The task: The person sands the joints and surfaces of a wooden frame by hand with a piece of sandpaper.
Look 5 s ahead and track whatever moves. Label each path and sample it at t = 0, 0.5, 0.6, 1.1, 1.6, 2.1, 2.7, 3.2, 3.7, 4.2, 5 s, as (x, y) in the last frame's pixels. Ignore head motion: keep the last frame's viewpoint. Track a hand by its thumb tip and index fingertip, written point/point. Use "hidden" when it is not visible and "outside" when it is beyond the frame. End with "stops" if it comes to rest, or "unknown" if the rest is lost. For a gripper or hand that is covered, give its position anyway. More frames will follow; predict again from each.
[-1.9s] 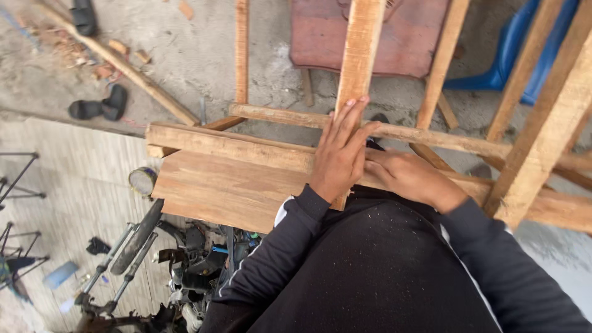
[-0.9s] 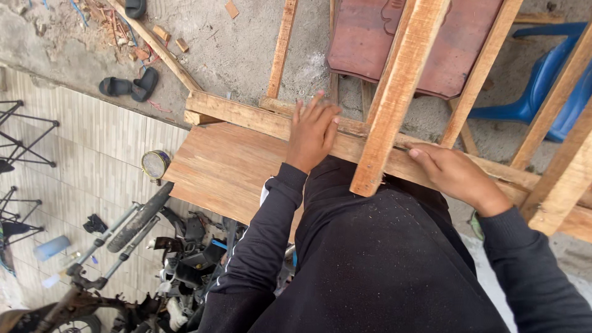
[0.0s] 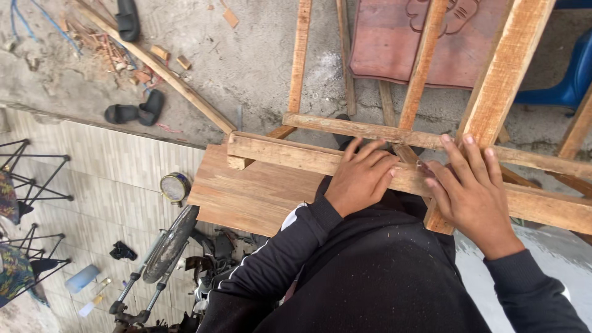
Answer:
small folded piece of dark red sandpaper: (424, 168) (383, 155) (379, 155) (364, 150) (344, 146) (352, 149) (353, 151) (427, 165) (447, 170) (467, 162) (505, 162)
left hand: (392, 172)/(395, 160) (300, 128)/(298, 121) (307, 132)/(305, 129) (295, 123)/(298, 128) (279, 114)/(283, 115) (271, 111)/(281, 113) (279, 114)/(287, 115) (311, 130)/(317, 127) (422, 153)/(417, 144) (424, 150)/(416, 148) (420, 158)/(410, 158)
right hand: (424, 185)/(427, 162) (385, 161)/(394, 167) (379, 155)/(385, 161) (364, 151)/(367, 155) (342, 143)/(343, 150) (355, 148)/(356, 156) (356, 149)/(355, 157) (422, 173)/(435, 149) (450, 181)/(471, 183) (470, 167)/(482, 175) (518, 183)/(517, 173)

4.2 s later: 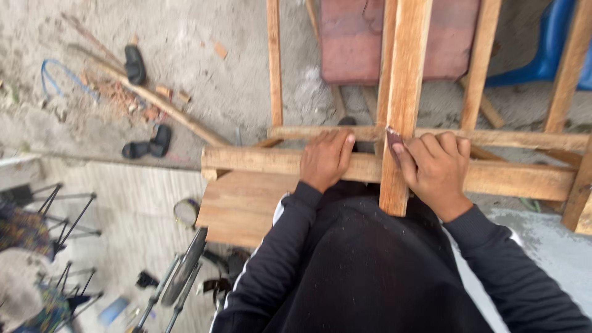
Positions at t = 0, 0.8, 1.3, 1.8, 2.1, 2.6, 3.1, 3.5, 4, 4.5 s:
small folded piece of dark red sandpaper: (394, 142) (444, 138) (437, 153) (487, 155) (418, 153) (443, 154) (458, 152) (465, 154) outside outside
left hand: (351, 136)/(350, 136) (353, 144)/(350, 147) (381, 158)/(384, 122) (416, 163)/(428, 130) (420, 161)/(430, 130) (418, 159)/(421, 125) (416, 162)/(426, 148) (429, 161)/(426, 152) (566, 156)/(540, 159) (578, 148)/(552, 156)
right hand: (396, 146)/(410, 151) (455, 155)/(459, 147) (443, 165)/(450, 160) (493, 163)/(498, 167) (440, 158)/(445, 162) (460, 165)/(444, 155) (469, 162)/(460, 156) (472, 162)/(464, 155) outside outside

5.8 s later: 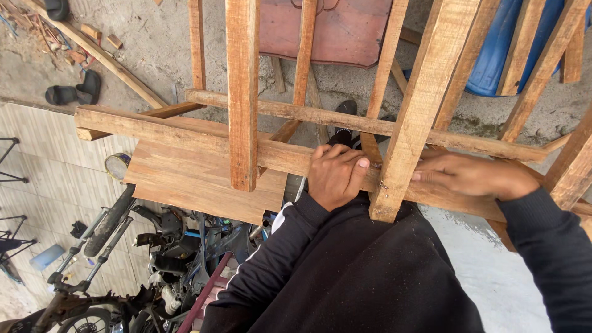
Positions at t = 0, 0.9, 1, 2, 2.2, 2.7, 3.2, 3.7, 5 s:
small folded piece of dark red sandpaper: hidden (413, 183) (420, 175) (460, 177) (565, 210) outside (552, 198) (564, 205) (566, 195)
left hand: (365, 161)/(366, 162) (386, 170)/(392, 128) (402, 176)/(414, 137) (462, 199)/(459, 170) (502, 214)/(493, 186) (519, 211)/(511, 197) (510, 225)/(495, 186) (511, 226)/(496, 187) (519, 191)/(496, 183)
right hand: (420, 180)/(412, 182) (415, 195)/(410, 179) (450, 198)/(443, 190) (468, 195)/(456, 177) outside outside (559, 220)/(547, 202) (588, 226)/(563, 206) (585, 201)/(562, 196)

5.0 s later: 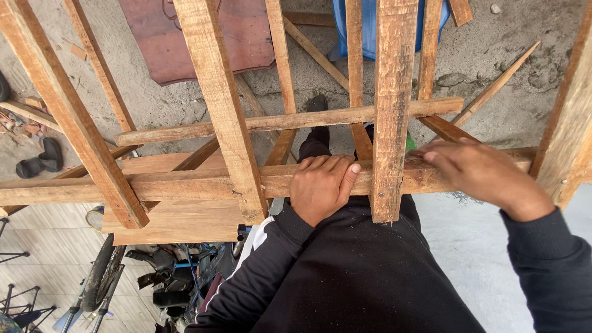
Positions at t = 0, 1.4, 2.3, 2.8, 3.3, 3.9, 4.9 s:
small folded piece of dark red sandpaper: (415, 154) (409, 161) (430, 173) (431, 157) (412, 162) (426, 157) (400, 131)
left hand: (356, 166)/(348, 160) (352, 169)/(347, 166) (394, 167)/(370, 132) (389, 152)/(370, 123) (385, 148)/(367, 118) (360, 154)/(358, 130) (349, 153)/(349, 141)
right hand: (425, 157)/(419, 155) (414, 171)/(413, 169) (443, 179)/(434, 171) (436, 173)/(432, 161) (426, 172)/(414, 163) (443, 165)/(442, 157) (405, 135)/(406, 135)

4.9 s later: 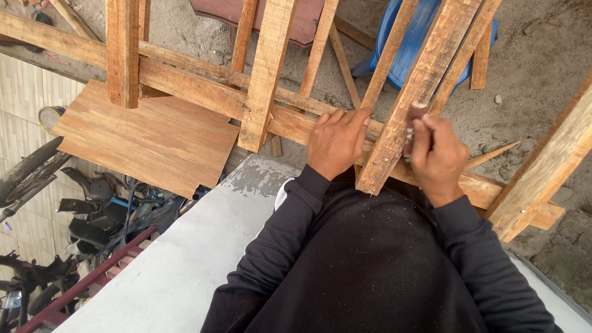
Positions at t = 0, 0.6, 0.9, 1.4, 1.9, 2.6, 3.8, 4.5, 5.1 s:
small folded piece of dark red sandpaper: (414, 120) (396, 144) (379, 172) (411, 168) (447, 169) (505, 219) (586, 141) (587, 120) (588, 103)
left hand: (365, 121)/(368, 112) (371, 120)/(368, 114) (380, 124)/(377, 110) (408, 132)/(419, 94) (413, 131)/(434, 105) (523, 185)/(530, 160) (564, 197)/(540, 168) (566, 167)/(533, 150) (556, 150)/(544, 151)
right hand: (417, 125)/(419, 126) (395, 156)/(396, 157) (381, 184)/(376, 180) (418, 179)/(415, 178) (435, 180)/(437, 180) (514, 233)/(506, 223) outside/(580, 139) outside/(564, 120) outside/(573, 96)

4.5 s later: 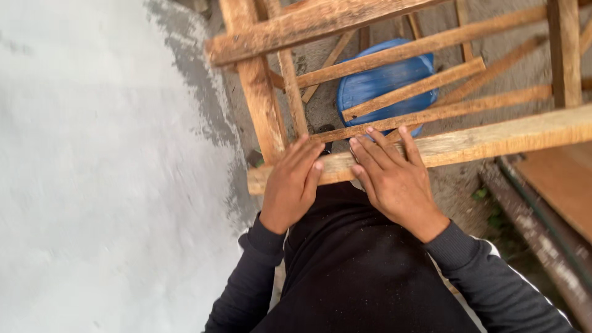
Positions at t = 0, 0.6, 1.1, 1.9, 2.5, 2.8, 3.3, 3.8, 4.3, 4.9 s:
small folded piece of dark red sandpaper: (363, 161) (375, 157) (398, 146) (429, 135) (554, 114) (571, 116) outside outside outside outside
left hand: (321, 162)/(322, 143) (330, 154)/(329, 159) (330, 154)/(330, 155) (434, 153)/(425, 132) (501, 123)/(481, 118) (498, 118)/(480, 125) (491, 120)/(473, 126) (489, 128)/(472, 130) outside outside
right hand: (353, 167)/(353, 141) (381, 154)/(377, 151) (401, 147)/(407, 142) (445, 132)/(455, 145) (564, 112)/(567, 95) (583, 114)/(587, 96) outside outside outside outside

